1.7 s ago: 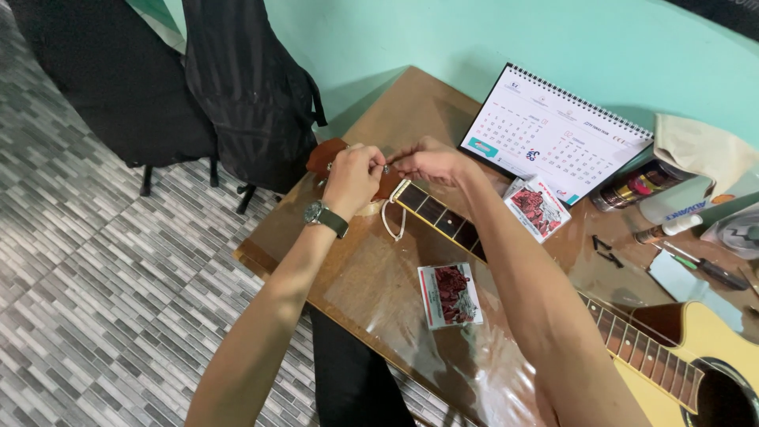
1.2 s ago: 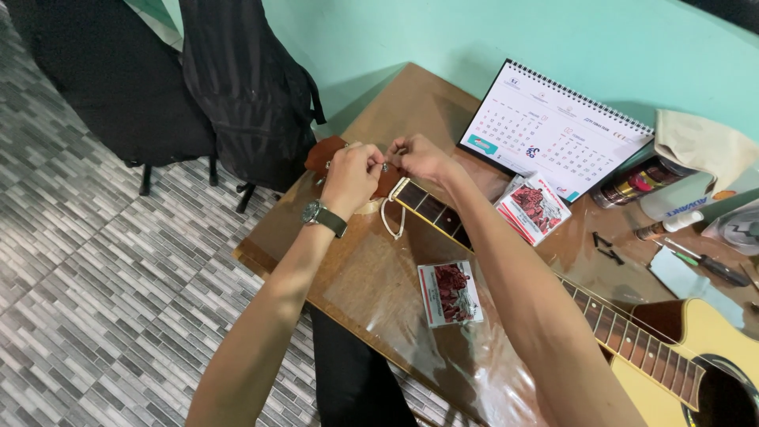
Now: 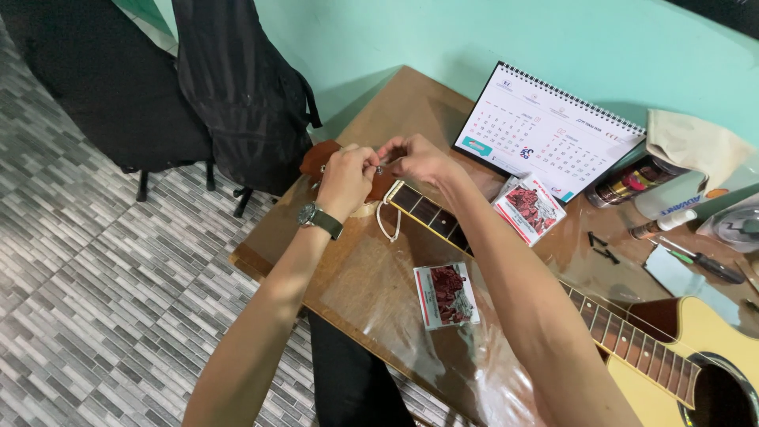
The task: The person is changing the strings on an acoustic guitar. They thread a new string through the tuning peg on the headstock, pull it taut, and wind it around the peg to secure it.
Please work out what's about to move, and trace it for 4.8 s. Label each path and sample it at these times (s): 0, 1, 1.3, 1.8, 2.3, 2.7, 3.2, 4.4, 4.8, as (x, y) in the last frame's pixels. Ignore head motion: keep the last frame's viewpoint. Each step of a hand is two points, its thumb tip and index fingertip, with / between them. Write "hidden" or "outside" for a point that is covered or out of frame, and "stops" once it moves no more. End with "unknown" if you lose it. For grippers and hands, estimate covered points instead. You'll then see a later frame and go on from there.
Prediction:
thin metal guitar string: (381, 164) (381, 170) (381, 166) (391, 163) (396, 160) (395, 160) (384, 134) (377, 165) (365, 173)
left hand: (372, 169)/(375, 167) (372, 170)/(372, 168) (381, 178)/(373, 168) (389, 165)/(391, 159) (389, 160)/(387, 163) (390, 145)/(387, 148) (353, 100)/(360, 96) (360, 177)/(356, 178) (342, 182)/(339, 180)
right hand: (385, 174)/(376, 162) (383, 172)/(384, 166) (385, 165)/(385, 163) (395, 160)/(394, 158) (395, 170)/(391, 168) (398, 167)/(395, 164) (396, 162)/(395, 160) (388, 166)/(387, 150) (390, 170)/(387, 164)

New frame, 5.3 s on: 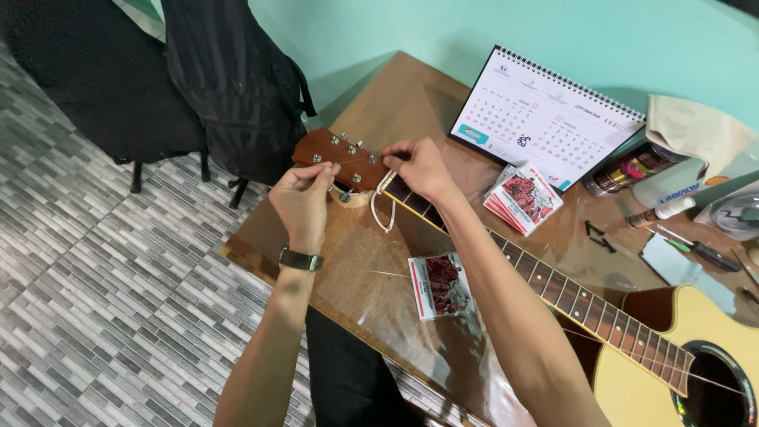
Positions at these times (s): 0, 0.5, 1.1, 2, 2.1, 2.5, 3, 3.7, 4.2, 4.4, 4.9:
thin metal guitar string: (357, 160) (359, 161) (358, 162) (378, 157) (380, 154) (375, 141) (371, 130) (371, 153) (347, 144) (348, 143) (374, 159)
left hand: (332, 168)/(327, 166) (336, 167)/(330, 166) (335, 167)/(330, 167) (366, 168)/(366, 166) (369, 166)/(372, 164) (363, 172)/(365, 154) (361, 138)/(367, 125) (330, 101)/(334, 101) (265, 88)/(264, 90) (277, 84)/(279, 82) (360, 135)/(334, 55)
right hand: (384, 161)/(382, 154) (384, 161)/(382, 155) (385, 162)/(382, 156) (385, 155)/(384, 144) (381, 153)/(382, 144) (373, 145)/(374, 132) (377, 118)/(383, 115) (408, 169)/(401, 169) (395, 186)/(400, 191) (403, 183)/(385, 178) (377, 170)/(372, 158)

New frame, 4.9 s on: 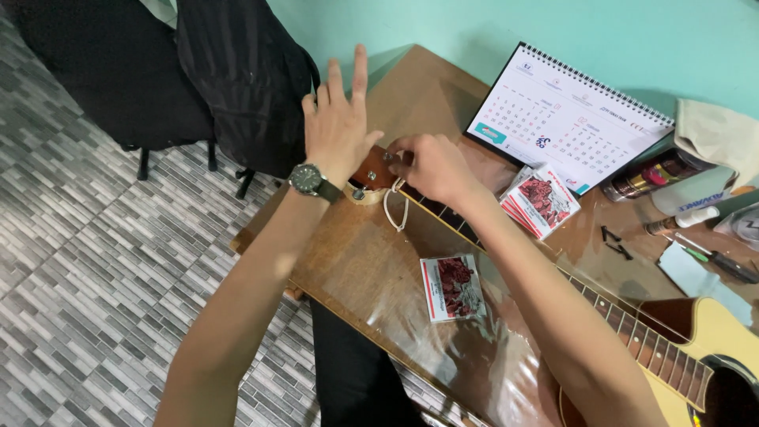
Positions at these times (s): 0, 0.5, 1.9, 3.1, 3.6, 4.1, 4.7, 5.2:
thin metal guitar string: (390, 155) (396, 147) (390, 151) (365, 145) (368, 148) (367, 148) (373, 169) (370, 166)
left hand: (377, 131)/(356, 47) (401, 141)/(401, 140) (357, 100)/(364, 97) (289, 102)/(289, 105) (330, 122)/(324, 120) (322, 151)/(315, 154) (302, 221)/(298, 223) (339, 170)/(340, 170)
right hand: (393, 167)/(389, 155) (397, 164)/(391, 157) (418, 166)/(403, 162) (433, 187)/(430, 177) (428, 183)/(422, 178) (431, 182)/(420, 174) (361, 193)/(359, 191) (361, 185)/(360, 185)

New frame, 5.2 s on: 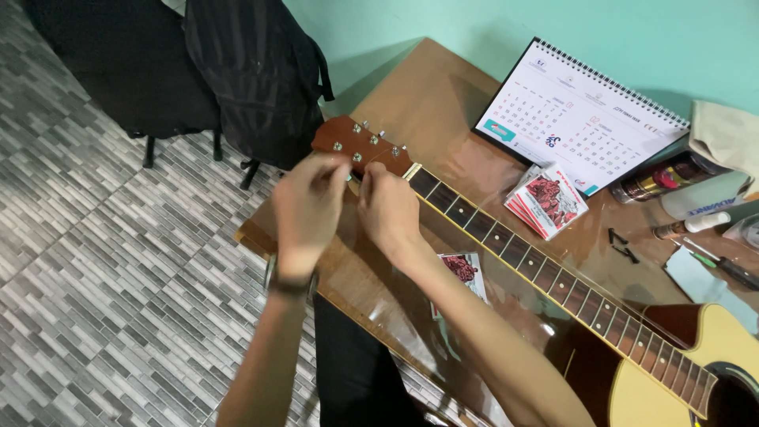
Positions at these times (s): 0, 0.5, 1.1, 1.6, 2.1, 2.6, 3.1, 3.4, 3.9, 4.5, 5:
thin metal guitar string: (377, 161) (390, 153) (392, 165) (393, 177) (404, 178) (426, 169) (432, 148) (426, 132) (420, 137) (401, 138) (403, 142)
left hand: (346, 165)/(347, 164) (386, 142)/(395, 141) (377, 153)/(393, 145) (385, 155)/(393, 149) (390, 154)/(392, 157) (395, 153)/(399, 153) (400, 150)/(407, 150) (398, 149)/(399, 148) (397, 142)/(401, 136) (394, 143)/(398, 133) (393, 150)/(401, 138)
right hand: (367, 180)/(366, 180) (361, 199)/(363, 182) (393, 198)/(394, 200) (402, 218)/(406, 225) (416, 210)/(413, 218) (452, 185)/(442, 181) (467, 146)/(459, 142) (453, 118)/(444, 118) (453, 137)/(449, 120) (404, 132)/(400, 125) (410, 148)/(408, 136)

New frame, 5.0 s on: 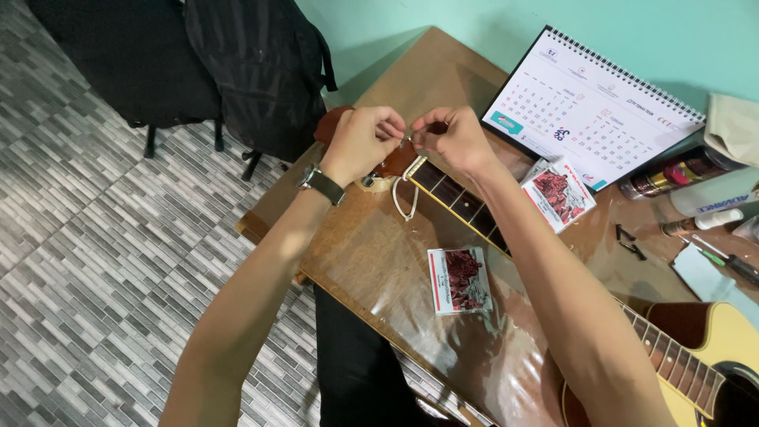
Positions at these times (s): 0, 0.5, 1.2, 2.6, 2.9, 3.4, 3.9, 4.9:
thin metal guitar string: (408, 134) (407, 138) (406, 142) (398, 124) (390, 123) (400, 139) (418, 145) (406, 138)
left hand: (397, 143)/(406, 130) (393, 138)/(406, 132) (396, 142)/(402, 139) (401, 144)/(400, 132) (401, 146)/(385, 118) (395, 149)/(397, 131) (396, 139)/(404, 136) (399, 143)/(403, 140)
right hand: (415, 141)/(413, 128) (411, 143)/(407, 139) (412, 147)/(406, 142) (394, 109)/(396, 106) (384, 111)/(386, 110) (404, 142)/(402, 147) (439, 160)/(446, 166) (409, 142)/(410, 143)

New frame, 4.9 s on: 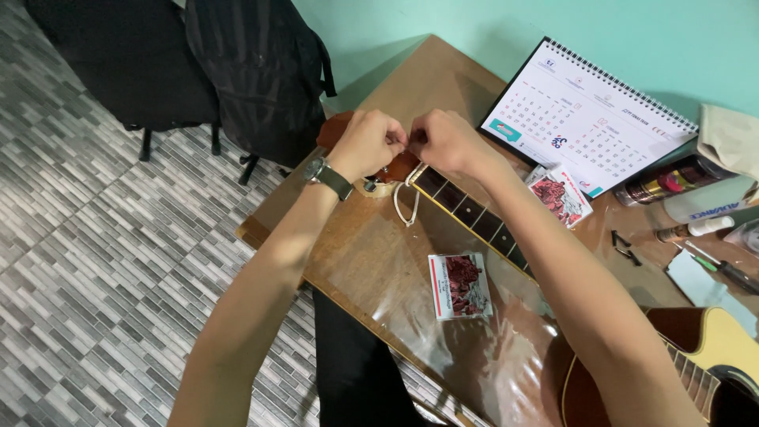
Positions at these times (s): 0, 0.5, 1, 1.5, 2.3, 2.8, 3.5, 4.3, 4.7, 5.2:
thin metal guitar string: (409, 144) (392, 137) (405, 143) (414, 146) (389, 136) (413, 145) (391, 132) (375, 129) (411, 144) (378, 129)
left hand: (403, 149)/(406, 146) (402, 155)/(393, 138) (399, 148)/(407, 145) (400, 147)/(406, 147) (383, 143)/(391, 124) (399, 147)/(406, 143) (388, 145)/(389, 124) (372, 134)/(375, 120) (399, 147)/(405, 135) (375, 135)/(379, 119)
right hand: (413, 147)/(413, 148) (394, 153)/(403, 144) (410, 159)/(412, 157) (417, 148)/(420, 150) (393, 156)/(397, 154) (417, 151)/(417, 151) (404, 157)/(406, 154) (392, 158)/(393, 147) (420, 145)/(416, 148) (395, 158)/(395, 146)

